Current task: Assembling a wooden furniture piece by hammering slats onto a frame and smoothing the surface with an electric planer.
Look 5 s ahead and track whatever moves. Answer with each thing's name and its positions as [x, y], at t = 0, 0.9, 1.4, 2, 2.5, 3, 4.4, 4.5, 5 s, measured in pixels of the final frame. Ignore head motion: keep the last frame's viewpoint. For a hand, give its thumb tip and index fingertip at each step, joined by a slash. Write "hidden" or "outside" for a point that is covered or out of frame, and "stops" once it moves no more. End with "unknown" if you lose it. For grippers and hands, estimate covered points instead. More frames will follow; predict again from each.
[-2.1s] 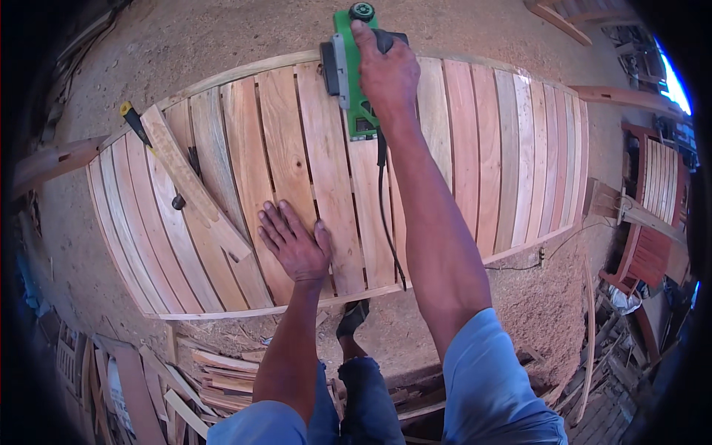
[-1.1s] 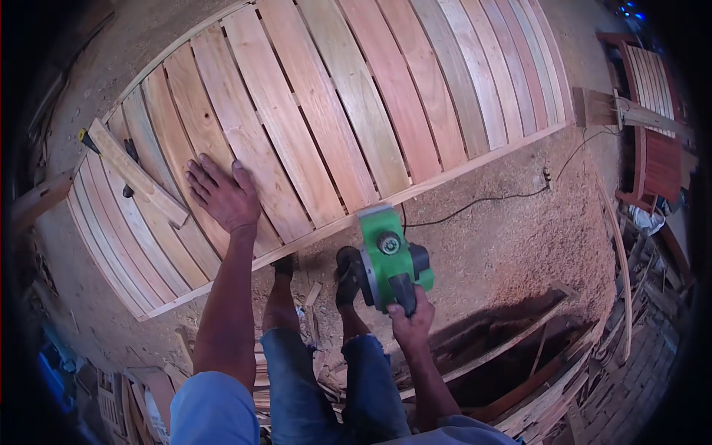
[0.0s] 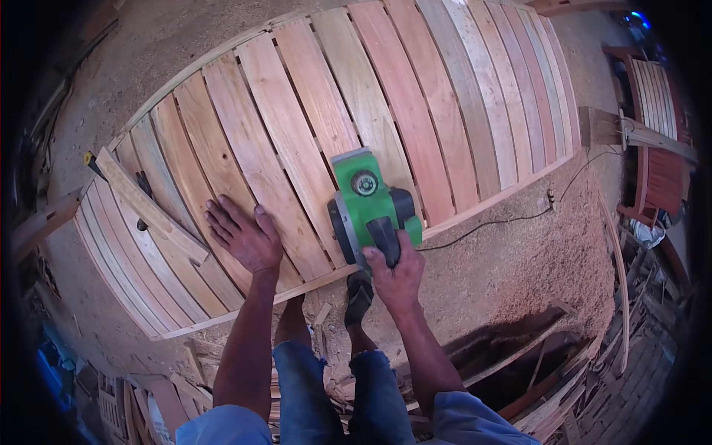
green electric planer: [370, 208] [300, 64] [404, 289] [392, 282] [424, 299] [429, 295] [446, 216] stops
right hand: [360, 248]/[384, 237] [283, 30]/[314, 52] [401, 326]/[417, 311] [383, 324]/[402, 305] [425, 302]/[427, 303] [431, 300]/[429, 301] [455, 231]/[456, 225] [456, 248]/[456, 243] [497, 377]/[499, 369]

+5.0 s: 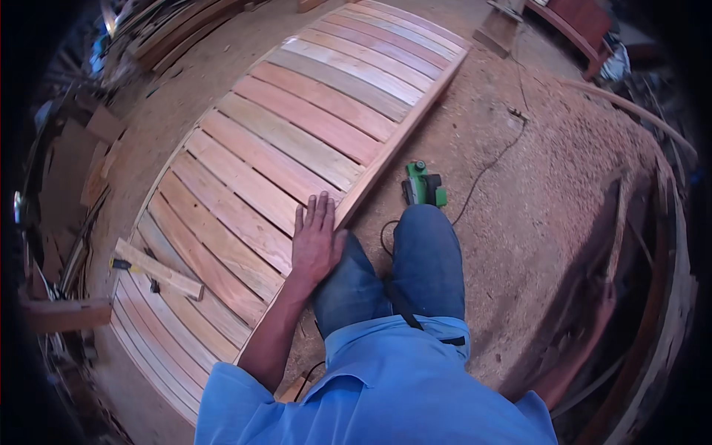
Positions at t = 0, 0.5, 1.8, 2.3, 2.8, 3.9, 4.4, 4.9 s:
left hand: [342, 230]/[333, 200] [333, 227]/[331, 199] [307, 231]/[307, 204] [301, 220]/[304, 196] [308, 233]/[318, 205] [308, 197]/[318, 175] [337, 210]/[347, 179] [325, 242]/[333, 208]
right hand: [608, 281]/[604, 274] [649, 373]/[650, 372] unknown

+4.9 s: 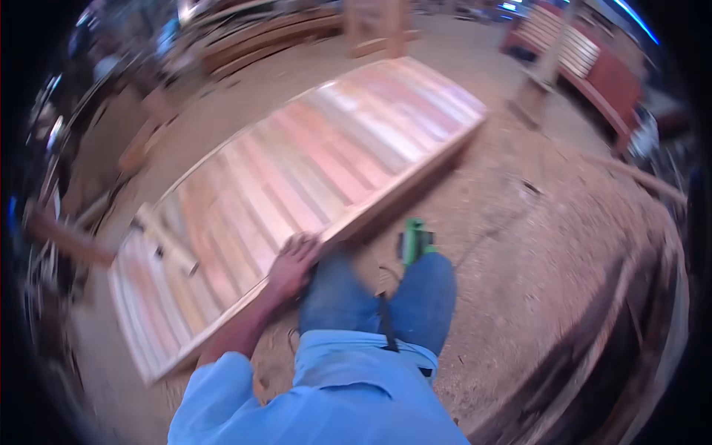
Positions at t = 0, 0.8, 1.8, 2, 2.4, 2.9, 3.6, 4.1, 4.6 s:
claw hammer with yellow and black handle: [147, 235] [147, 235] [202, 238] [220, 237] [305, 194] [321, 201] stops
loose pale wooden stick: [167, 239] [167, 239] [168, 320] [175, 319] [172, 341] [319, 301] [342, 260] [348, 267] [330, 258]
thin metal nail punch: hidden [164, 304] [170, 299] [175, 292] [149, 314] [297, 258] [258, 249] [256, 248] [254, 245]
left hand: [306, 270]/[317, 242] [173, 311]/[169, 305] [175, 309]/[169, 304] [177, 304]/[172, 299] [155, 322]/[161, 324] [285, 273]/[293, 269] [257, 261]/[255, 255] stops

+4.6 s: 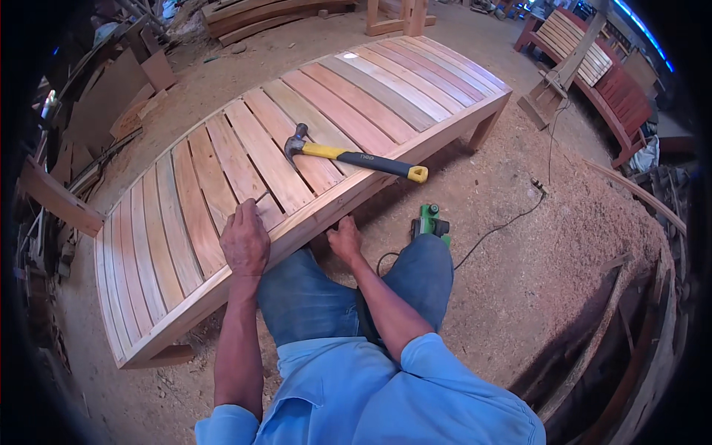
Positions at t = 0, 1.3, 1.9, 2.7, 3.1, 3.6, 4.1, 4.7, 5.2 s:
claw hammer with yellow and black handle: [346, 157] [346, 157] [352, 154] [489, 113] [419, 144] [418, 133] [386, 168] [364, 186] [435, 127]
thin metal nail punch: [260, 198] [262, 190] [322, 178] [332, 176] [322, 176] [321, 180] [323, 181] [320, 185] [330, 179]
left hand: [256, 215]/[255, 205] [255, 207]/[252, 197] [313, 181]/[312, 176] [321, 183]/[321, 178] [318, 181]/[316, 178] [310, 182]/[310, 178] [312, 183]/[313, 178] [309, 187]/[310, 184] [319, 185]/[321, 179]
right hand: [329, 229]/[338, 218] [336, 224]/[344, 215] [374, 170]/[385, 158] [450, 100]/[474, 56] [402, 132]/[419, 85] [407, 120]/[435, 69] [375, 173]/[370, 135] [364, 179]/[359, 138] [409, 121]/[436, 68]

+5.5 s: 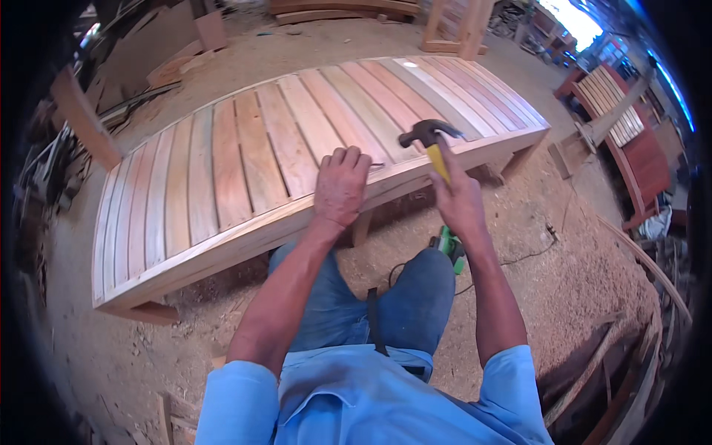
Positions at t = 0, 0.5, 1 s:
claw hammer with yellow and black handle: [444, 172] [416, 197] [458, 133]
thin metal nail punch: [375, 166] [319, 176] [328, 180]
left hand: [364, 170]/[365, 165] [305, 176]/[307, 172] [316, 184]/[319, 180]
right hand: [431, 178]/[438, 141] [409, 203]/[418, 165] [424, 147]/[457, 97]

